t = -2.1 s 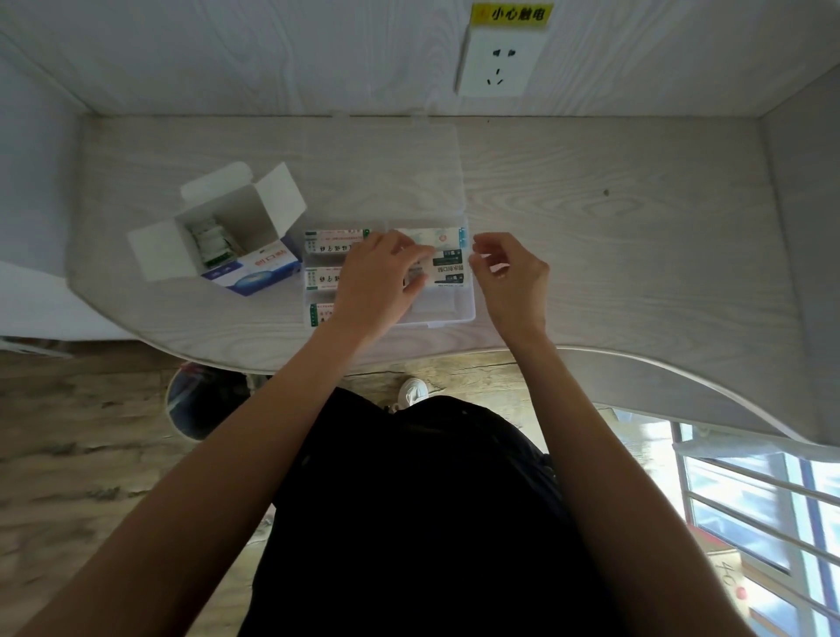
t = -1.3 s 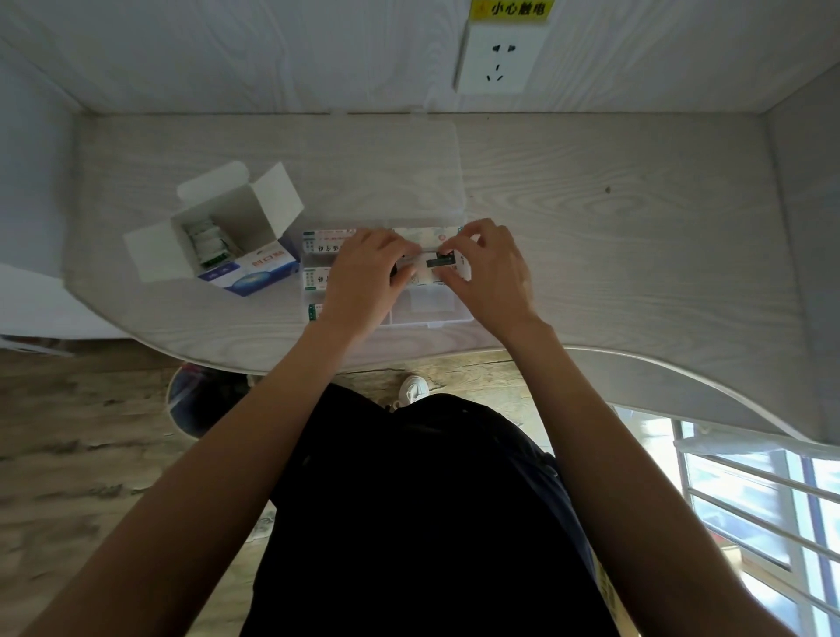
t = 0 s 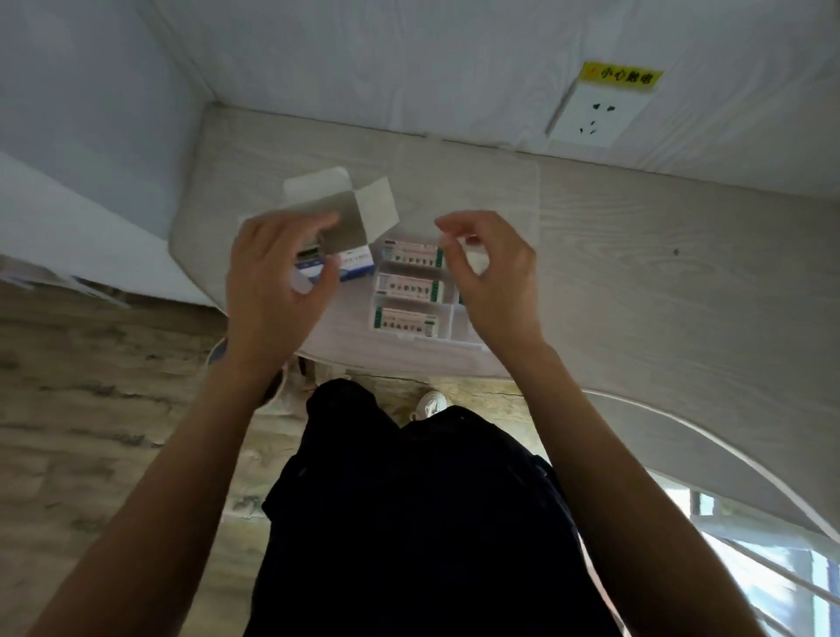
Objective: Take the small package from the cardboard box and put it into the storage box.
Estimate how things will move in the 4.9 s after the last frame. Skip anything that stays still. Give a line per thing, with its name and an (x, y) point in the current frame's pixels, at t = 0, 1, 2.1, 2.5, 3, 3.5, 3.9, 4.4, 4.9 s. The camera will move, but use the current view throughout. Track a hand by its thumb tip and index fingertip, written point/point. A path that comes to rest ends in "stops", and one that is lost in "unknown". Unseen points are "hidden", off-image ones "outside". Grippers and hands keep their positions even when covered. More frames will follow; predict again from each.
bunch of wrapped bandages: (308, 248) (317, 239) (380, 244) (434, 287) (451, 293) (415, 266) (404, 272) (410, 282) (439, 294)
pink and green wrapped bandage: hidden hidden hidden hidden (476, 338) (523, 324) (490, 337) (477, 339) (482, 349)
left hand: (338, 254)/(320, 215) (319, 273)/(286, 211) (403, 270)/(410, 250) (446, 297)/(446, 282) (470, 315)/(461, 289) (433, 286)/(430, 269) (425, 289)/(420, 268) (430, 303)/(423, 281) (459, 318)/(449, 294)
right hand: (450, 236)/(444, 223) (311, 235)/(306, 231) (398, 239)/(415, 214) (456, 294)/(475, 263) (482, 312)/(493, 289) (543, 313)/(545, 288) (502, 321)/(503, 321) (501, 319)/(475, 308) (460, 297)/(473, 289)

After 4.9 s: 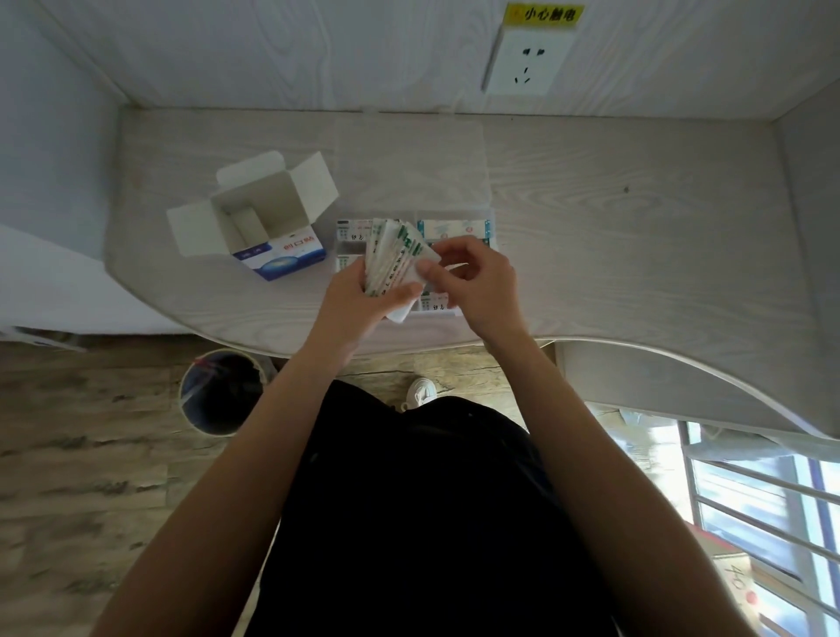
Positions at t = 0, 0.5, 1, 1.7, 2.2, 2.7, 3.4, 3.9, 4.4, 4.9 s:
bunch of wrapped bandages: (395, 261) (362, 247) (384, 246) (371, 250) (349, 269) (355, 278) (379, 282) (408, 276) (397, 258) (365, 283)
pink and green wrapped bandage: hidden (443, 227) (420, 253) (467, 249) (445, 298) (435, 298) (428, 302) hidden hidden hidden
pink and green wrapped bandage: hidden hidden hidden hidden hidden hidden hidden (427, 290) (454, 267) (441, 292)
left hand: (420, 283)/(407, 261) (378, 248)/(372, 239) (406, 253)/(403, 242) (390, 259)/(379, 241) (364, 277)/(357, 262) (369, 284)/(359, 267) (395, 288)/(386, 270) (411, 276)/(422, 268) (414, 265)/(412, 255) (378, 287)/(359, 262)
right hand: (418, 261)/(429, 251) (460, 237)/(457, 240) (415, 266)/(420, 258) (468, 260)/(461, 253) (481, 295)/(440, 273) (460, 283)/(442, 280) (431, 277)/(431, 269) (429, 286)/(428, 277) (454, 268)/(451, 262) (467, 275)/(441, 266)

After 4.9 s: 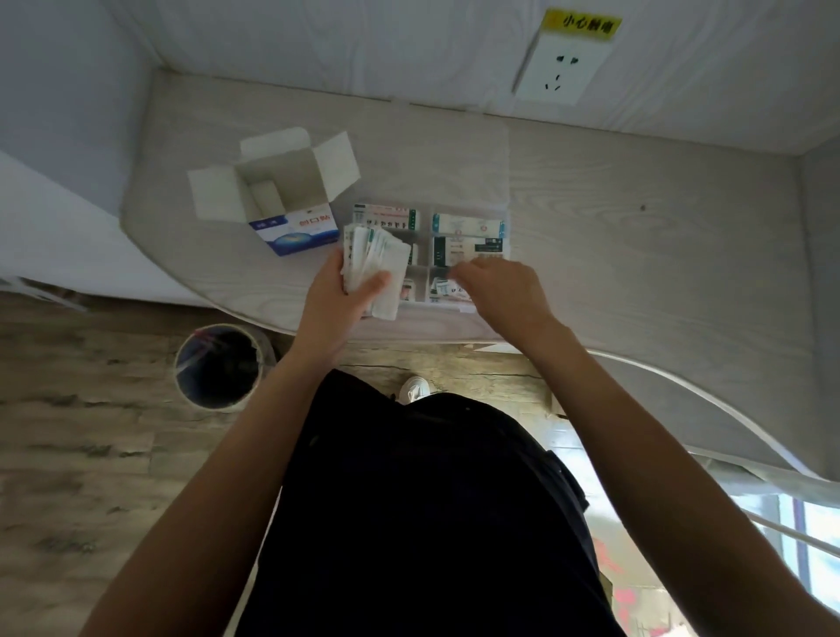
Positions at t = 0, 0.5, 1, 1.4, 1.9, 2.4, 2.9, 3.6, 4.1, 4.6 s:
bunch of wrapped bandages: (375, 267) (394, 269) (424, 269) (414, 257) (411, 253) (375, 251) (381, 275) (383, 279) (398, 279) (383, 270)
pink and green wrapped bandage: hidden hidden (445, 291) (443, 283) (450, 280) (494, 251) (458, 282) (445, 290) stops
pink and green wrapped bandage: hidden hidden hidden hidden hidden (392, 260) (398, 285) (399, 290) (416, 290) (481, 286)
left hand: (388, 272)/(372, 246) (409, 276)/(393, 250) (446, 276)/(437, 250) (432, 262)/(433, 253) (436, 263)/(425, 247) (397, 258)/(382, 241) (399, 280)/(382, 265) (400, 285)/(387, 266) (420, 289)/(398, 265) (399, 278)/(388, 268)
right hand: (477, 272)/(452, 260) (470, 307)/(447, 285) (446, 260)/(451, 266) (451, 257)/(452, 259) (462, 257)/(465, 255) (517, 246)/(507, 248) (475, 277)/(462, 267) (467, 286)/(451, 279) (447, 274)/(445, 268) (497, 276)/(499, 269)

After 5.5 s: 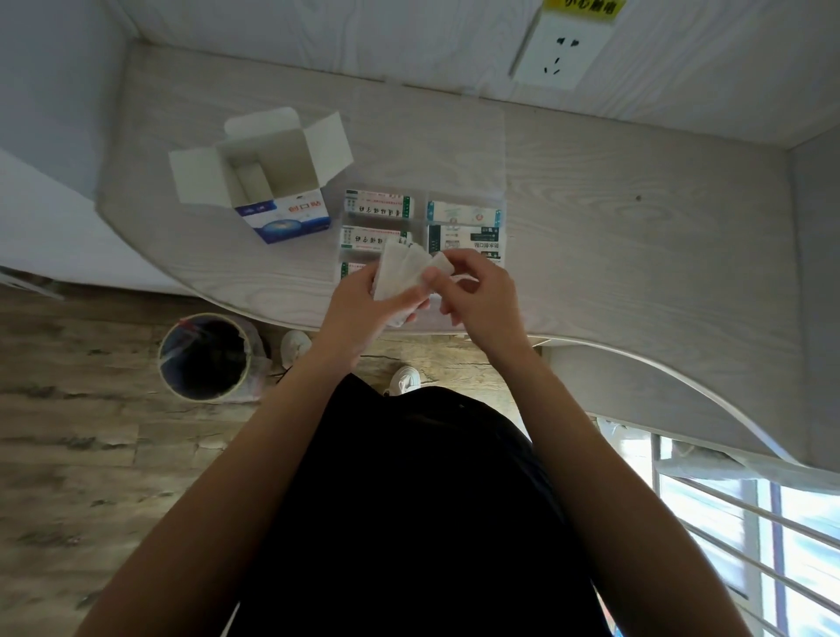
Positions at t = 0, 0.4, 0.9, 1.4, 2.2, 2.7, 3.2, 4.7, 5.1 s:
bunch of wrapped bandages: (400, 273) (400, 266) (402, 270) (381, 271) (365, 277) (361, 275) (365, 275) stops
pink and green wrapped bandage: (427, 281) (428, 292) (452, 283) (487, 249) (448, 270) (447, 272) (447, 281) stops
left hand: (429, 285)/(418, 268) (420, 278)/(420, 272) (410, 275)/(418, 265) (388, 273)/(394, 264) (370, 277)/(376, 266) (367, 274)/(374, 263) (370, 272)/(377, 263) stops
right hand: (429, 270)/(433, 262) (428, 281)/(433, 264) (458, 274)/(461, 254) (487, 263)/(501, 251) (451, 261)/(457, 257) (463, 257)/(457, 255) (468, 276)/(466, 270) (468, 284)/(456, 278) (471, 307)/(465, 298)

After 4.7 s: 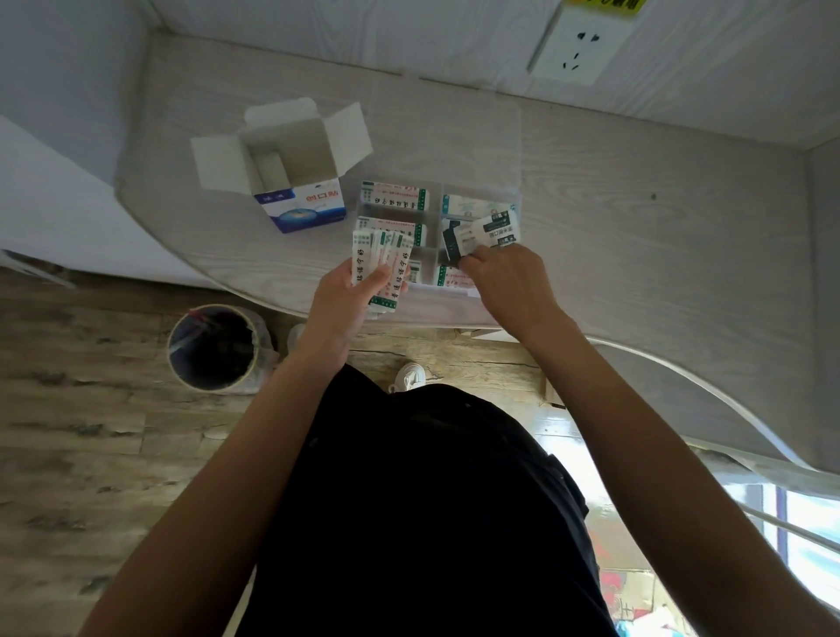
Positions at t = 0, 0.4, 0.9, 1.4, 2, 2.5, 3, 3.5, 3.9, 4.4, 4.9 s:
bunch of wrapped bandages: (381, 265) (385, 266) (386, 266) (385, 263) (400, 267) (431, 278) (432, 269) (403, 251) (394, 255) (421, 268) (424, 261)
pink and green wrapped bandage: hidden hidden hidden hidden hidden (449, 288) (462, 286) (499, 259) (463, 276) stops
left hand: (388, 263)/(394, 253) (391, 263)/(397, 255) (393, 264)/(398, 256) (391, 261)/(398, 252) (410, 270)/(408, 251) (437, 271)/(444, 268) (443, 277)/(444, 265) (416, 259)/(406, 248) (407, 264)/(385, 237) (439, 276)/(435, 250) (425, 252)/(440, 253)
right hand: (481, 278)/(470, 272) (484, 302)/(477, 291) (472, 276)/(465, 267) (471, 276)/(459, 264) (471, 277)/(452, 258) (450, 268)/(454, 252) (464, 270)/(465, 259) (511, 260)/(512, 255) (473, 259)/(478, 256) (446, 263)/(450, 244) (454, 259)/(461, 254)

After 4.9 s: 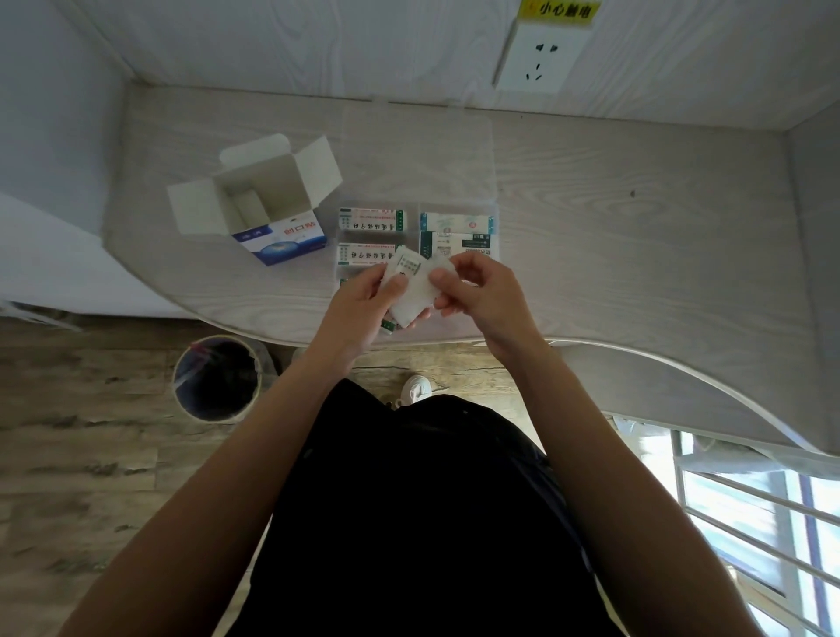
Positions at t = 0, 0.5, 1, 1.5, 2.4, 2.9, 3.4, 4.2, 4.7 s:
bunch of wrapped bandages: (404, 282) (375, 283) (381, 282) (394, 281) (402, 276) (372, 264) (378, 266) stops
pink and green wrapped bandage: (423, 290) (465, 278) (442, 292) (444, 293) hidden hidden hidden hidden hidden
pink and green wrapped bandage: hidden hidden hidden hidden (416, 302) (444, 269) (452, 283) (462, 286) (450, 288)
left hand: (404, 274)/(418, 273) (387, 279)/(385, 271) (391, 277)/(391, 268) (411, 280)/(404, 265) (411, 275)/(421, 273) (381, 260)/(388, 254) (385, 262)/(389, 256) stops
right hand: (434, 277)/(441, 271) (475, 283)/(475, 266) (467, 297)/(451, 284) (444, 263)/(445, 260) (434, 261)/(430, 263) (473, 273)/(465, 255) (477, 279)/(476, 275) (491, 276)/(484, 276) (485, 295)/(479, 294)

